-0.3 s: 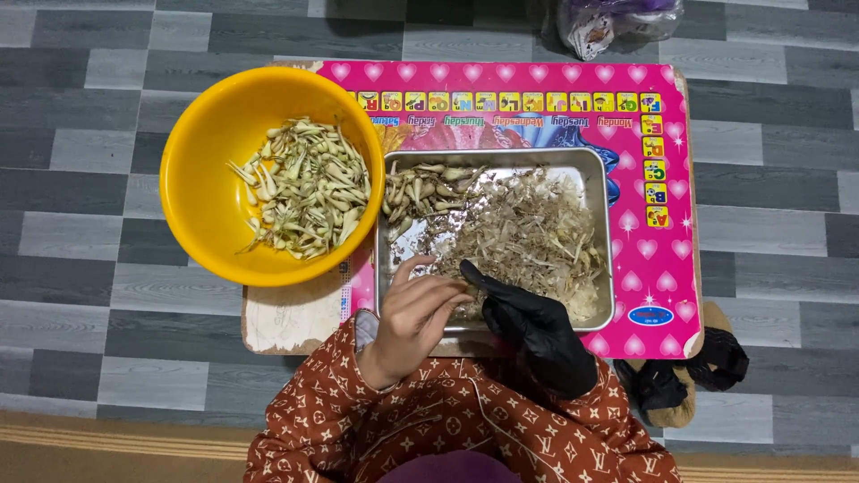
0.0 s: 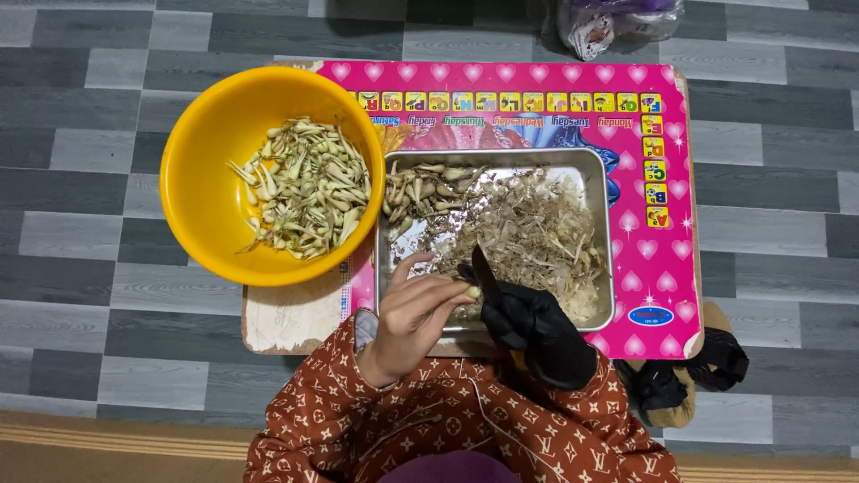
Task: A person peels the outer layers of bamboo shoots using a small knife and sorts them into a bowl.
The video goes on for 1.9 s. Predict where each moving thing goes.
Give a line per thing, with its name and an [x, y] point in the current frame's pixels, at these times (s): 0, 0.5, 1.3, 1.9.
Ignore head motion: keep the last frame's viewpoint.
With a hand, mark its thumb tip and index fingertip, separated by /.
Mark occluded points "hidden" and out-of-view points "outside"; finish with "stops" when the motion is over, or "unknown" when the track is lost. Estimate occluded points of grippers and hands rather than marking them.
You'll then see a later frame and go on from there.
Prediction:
small knife: [491, 288] [505, 262] [524, 270] [526, 268]
small bamboo shoot: [470, 291] [441, 270] [435, 276] [432, 280]
left hand: [465, 297]/[468, 292] [436, 276]/[446, 276] [475, 320]/[470, 319] [444, 294]/[450, 284]
right hand: [503, 297]/[480, 291] [514, 277]/[494, 260] [514, 283]/[501, 247] [520, 281]/[503, 244]

